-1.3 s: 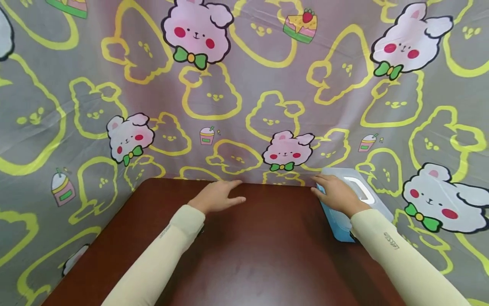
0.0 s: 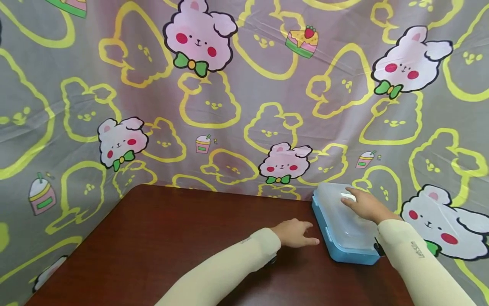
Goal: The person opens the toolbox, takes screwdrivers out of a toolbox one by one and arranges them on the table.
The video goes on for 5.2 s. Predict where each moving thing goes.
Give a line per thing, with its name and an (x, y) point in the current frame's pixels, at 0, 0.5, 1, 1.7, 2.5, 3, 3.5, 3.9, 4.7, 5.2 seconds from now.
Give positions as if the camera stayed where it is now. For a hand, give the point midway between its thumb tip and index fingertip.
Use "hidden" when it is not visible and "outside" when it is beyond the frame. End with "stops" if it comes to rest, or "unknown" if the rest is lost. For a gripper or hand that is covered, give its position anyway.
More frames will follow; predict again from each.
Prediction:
blue toolbox with clear lid: (346, 224) (346, 224) (351, 222) (348, 221) (339, 221) (328, 223) (321, 223) (311, 222) (295, 222) (288, 222)
left hand: (316, 236) (331, 228) (336, 231) (335, 234) (321, 231) (310, 230) (303, 231) (293, 229) (277, 229) (270, 231)
right hand: (343, 194) (354, 196) (355, 197) (355, 206) (347, 207) (348, 209) (338, 211) (330, 209) (316, 210) (308, 210)

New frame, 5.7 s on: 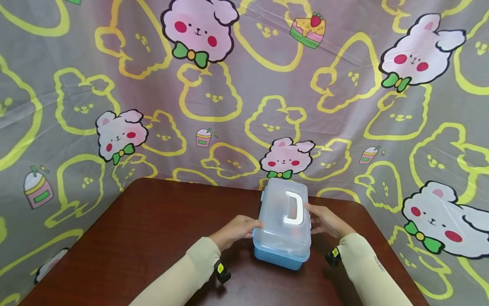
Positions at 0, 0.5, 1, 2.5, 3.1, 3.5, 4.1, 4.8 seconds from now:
blue toolbox with clear lid: (283, 224) (276, 224) (268, 225) (242, 226) (231, 228) (223, 228) (214, 230) (204, 231)
left hand: (263, 227) (256, 228) (247, 230) (218, 231) (206, 233) (197, 235) (186, 238) (176, 240)
right hand: (303, 206) (296, 205) (288, 206) (263, 206) (253, 207) (245, 207) (236, 208) (228, 209)

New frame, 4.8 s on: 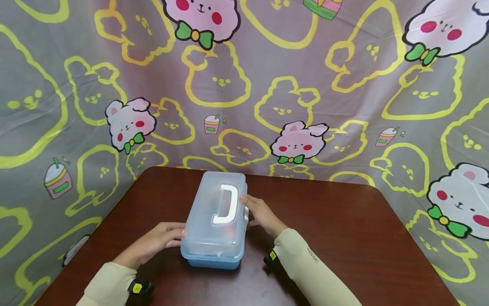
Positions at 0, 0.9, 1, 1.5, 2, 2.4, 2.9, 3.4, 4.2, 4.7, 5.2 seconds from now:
left hand: (189, 228) (184, 214) (187, 211) (216, 220) (236, 248) (236, 257) (235, 256) (234, 256) (233, 258) (233, 259) (230, 253)
right hand: (238, 197) (243, 203) (244, 206) (245, 209) (243, 212) (242, 216) (242, 215) (248, 214) (252, 224) (248, 226) (248, 226)

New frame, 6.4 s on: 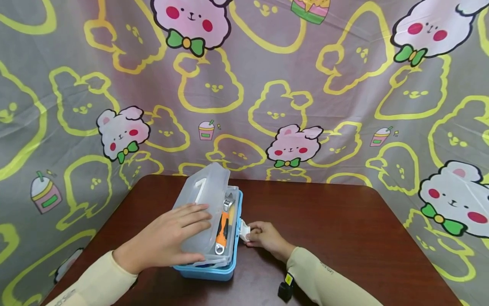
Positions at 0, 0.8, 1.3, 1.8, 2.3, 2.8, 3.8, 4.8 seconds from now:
blue toolbox with clear lid: (209, 228) (208, 226) (206, 226) (204, 227) (202, 227) (200, 228) (198, 229) (202, 231)
left hand: (208, 245) (197, 236) (174, 227) (152, 221) (138, 212) (128, 207) (127, 222) (134, 239)

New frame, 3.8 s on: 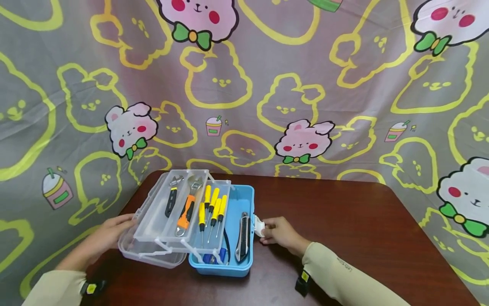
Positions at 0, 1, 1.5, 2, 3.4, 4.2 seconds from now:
left hand: (136, 219) (143, 235) unknown
right hand: (259, 231) (261, 231) (261, 231) (261, 230) (262, 207) (236, 187)

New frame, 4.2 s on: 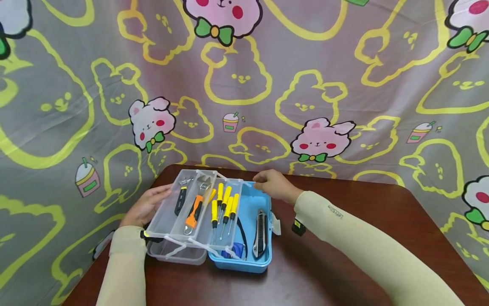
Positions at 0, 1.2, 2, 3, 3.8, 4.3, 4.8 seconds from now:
yellow and black screwdriver: (224, 206) (224, 206) (224, 206) (225, 206) (226, 200) (226, 197) (225, 195)
right hand: (251, 183) (224, 182) (222, 186) (226, 190) (225, 179) (226, 174) (227, 173)

